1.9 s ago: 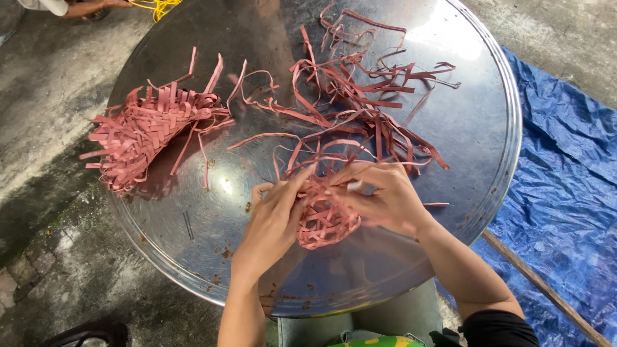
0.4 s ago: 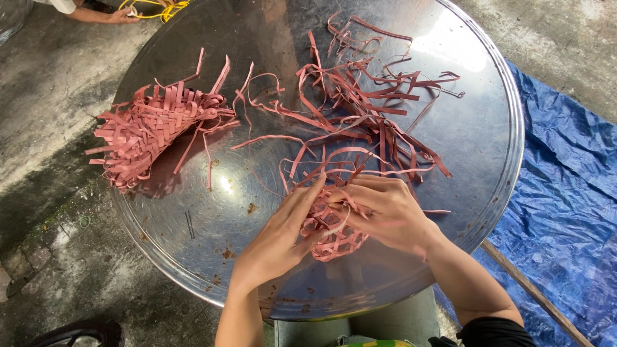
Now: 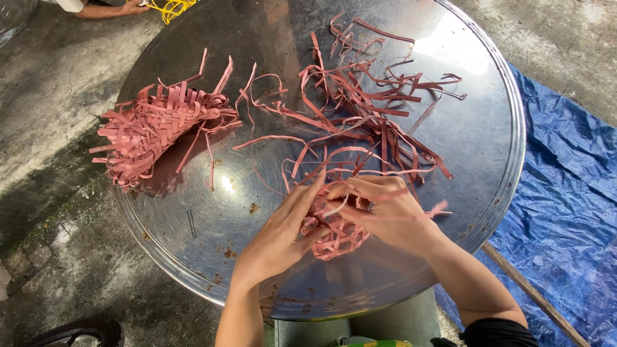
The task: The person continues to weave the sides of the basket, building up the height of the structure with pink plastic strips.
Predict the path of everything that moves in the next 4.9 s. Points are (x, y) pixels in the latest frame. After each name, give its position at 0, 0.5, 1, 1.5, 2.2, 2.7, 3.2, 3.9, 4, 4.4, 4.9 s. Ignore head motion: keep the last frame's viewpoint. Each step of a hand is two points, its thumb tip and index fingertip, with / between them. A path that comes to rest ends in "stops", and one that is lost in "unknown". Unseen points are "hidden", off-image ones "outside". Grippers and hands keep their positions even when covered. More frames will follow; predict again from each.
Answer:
left hand: (325, 231)/(325, 167) (327, 233)/(324, 168) (331, 232)/(326, 164) (326, 220)/(321, 166) (325, 209)/(318, 161) (326, 211)/(324, 164) (319, 206)/(314, 158) (325, 204)/(315, 184) (326, 204)/(317, 200) (319, 203)/(315, 204) (322, 204)/(322, 197)
right hand: (332, 205)/(338, 203) (327, 206)/(331, 200) (339, 196)/(339, 195) (335, 192)/(326, 187) (333, 199)/(337, 194) (337, 202)/(343, 208) (339, 202)/(336, 193) (341, 205)/(341, 193) (343, 201)/(338, 191) (335, 180)/(335, 182) (334, 192)/(341, 193)

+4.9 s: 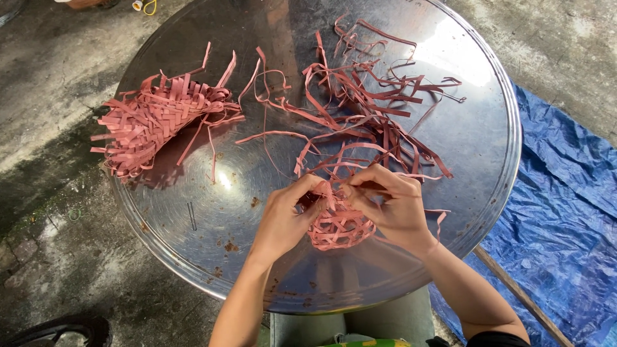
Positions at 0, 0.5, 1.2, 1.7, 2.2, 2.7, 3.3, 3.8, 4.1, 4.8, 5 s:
left hand: (328, 201)/(328, 194) (327, 202)/(329, 194) (332, 203)/(334, 200) (337, 207)/(343, 193) (336, 205)/(335, 199) (335, 213)/(327, 168) (319, 195)/(327, 167) (328, 200)/(332, 172) (313, 194)/(313, 181) (324, 194)/(327, 188) (323, 194)/(326, 191)
right hand: (342, 189)/(348, 190) (351, 197)/(348, 200) (360, 214)/(352, 207) (369, 191)/(368, 189) (361, 201)/(364, 200) (338, 196)/(334, 192) (348, 194)/(348, 193) (351, 190)/(349, 190) (360, 183)/(359, 183) (346, 195)/(341, 195) (345, 194)/(342, 196)

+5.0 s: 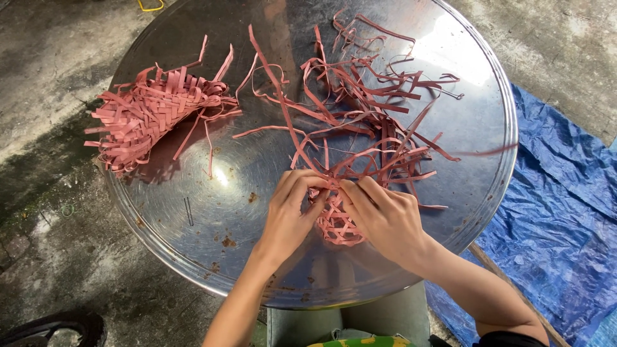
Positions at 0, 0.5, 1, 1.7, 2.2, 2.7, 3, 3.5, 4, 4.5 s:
small pink open-weave basket: (338, 215) (341, 216) (346, 217) (349, 215) (358, 212) (358, 211) (357, 211) (358, 211) (354, 215) (357, 216)
left hand: (325, 190)/(328, 187) (332, 199)/(333, 190) (357, 255)/(338, 185) (360, 250)/(344, 186) (357, 248)/(352, 190) (357, 245)/(355, 189) (356, 246)/(355, 191) (356, 245)/(356, 189) (356, 249)/(345, 186) (357, 251)/(346, 187)
right hand: (348, 190)/(344, 192) (352, 196)/(351, 194) (363, 202)/(353, 196) (365, 197)/(361, 195) (422, 189)/(424, 182) (401, 193)/(402, 183) (399, 194)/(400, 185) (402, 197)/(416, 174) (367, 193)/(364, 194) (361, 190)/(363, 192)

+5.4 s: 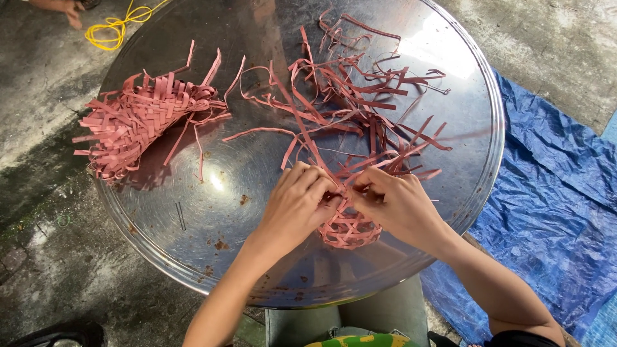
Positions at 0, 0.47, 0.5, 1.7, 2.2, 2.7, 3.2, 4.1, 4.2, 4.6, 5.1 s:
small pink open-weave basket: (347, 220) (349, 221) (349, 221) (339, 212) (334, 219) (323, 214) stops
left hand: (333, 195)/(332, 195) (333, 193)/(333, 194) (332, 193)/(332, 194) (309, 210)/(298, 187) (354, 241)/(315, 189) (340, 241)/(302, 186) (338, 242)/(308, 186) (332, 251)/(310, 188) (333, 249)/(310, 188) (338, 240)/(315, 189) (339, 241)/(316, 195)
right hand: (352, 192)/(355, 194) (350, 195)/(350, 198) (349, 195)/(350, 198) (367, 190)/(365, 185) (346, 198)/(344, 193) (324, 183)/(329, 187) (351, 177)/(348, 176) (348, 196)/(344, 188) (350, 181)/(343, 170) (334, 179)/(331, 172) (333, 192)/(337, 157)

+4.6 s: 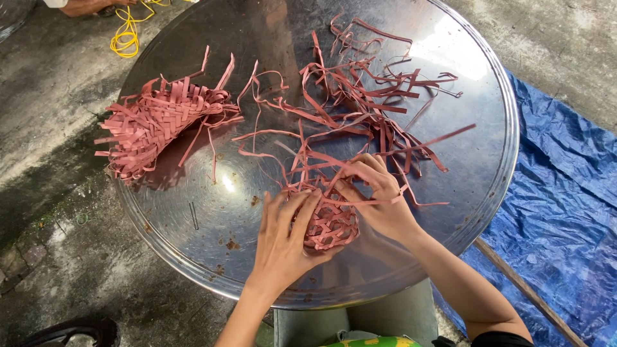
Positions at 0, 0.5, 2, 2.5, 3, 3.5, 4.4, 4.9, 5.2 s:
small pink open-weave basket: (329, 219) (329, 220) (327, 219) (326, 217) (328, 218) (331, 218) (336, 222) (338, 220) (341, 219)
left hand: (341, 245)/(319, 195) (342, 246)/(319, 200) (311, 194)/(311, 178) (295, 192)/(302, 191) (302, 203)/(316, 197) (298, 208)/(322, 193) (354, 251)/(321, 185) (355, 250)/(325, 185) (353, 247)/(334, 187)
right hand: (337, 185)/(335, 179) (336, 198)/(340, 164) (316, 190)/(319, 187) (320, 183)/(322, 185) (320, 184)/(323, 186) (318, 187)/(322, 187) (321, 191)/(326, 194) (325, 191)/(321, 191) (332, 189)/(323, 182)

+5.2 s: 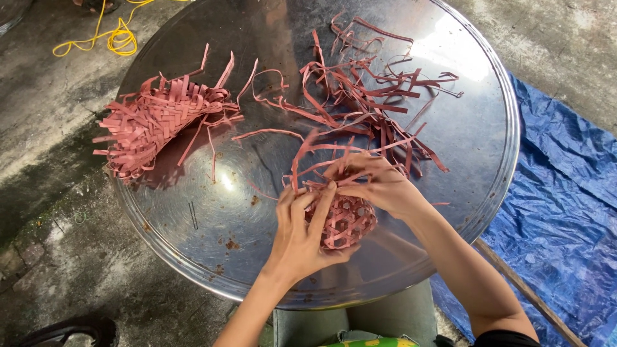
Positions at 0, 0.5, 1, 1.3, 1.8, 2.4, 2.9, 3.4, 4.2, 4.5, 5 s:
small pink open-weave basket: (342, 217) (343, 218) (343, 217) (339, 218) (341, 217) (339, 219) (341, 218) (342, 220) (338, 225) stops
left hand: (354, 245)/(335, 185) (341, 253)/(332, 186) (341, 254)/(335, 187) (341, 255)/(336, 187) (341, 251)/(335, 186) (344, 248)/(334, 189) (347, 247)/(335, 188) (346, 251)/(330, 189) (311, 205)/(319, 200) (307, 205)/(314, 202) (317, 206)/(319, 196)
right hand: (332, 187)/(324, 180) (342, 164)/(339, 170) (357, 179)/(339, 173) (380, 178)/(353, 176) (384, 182)/(369, 177) (363, 203)/(348, 206) (361, 171)/(360, 150) (349, 180)/(350, 176) (346, 190)/(350, 187) stops

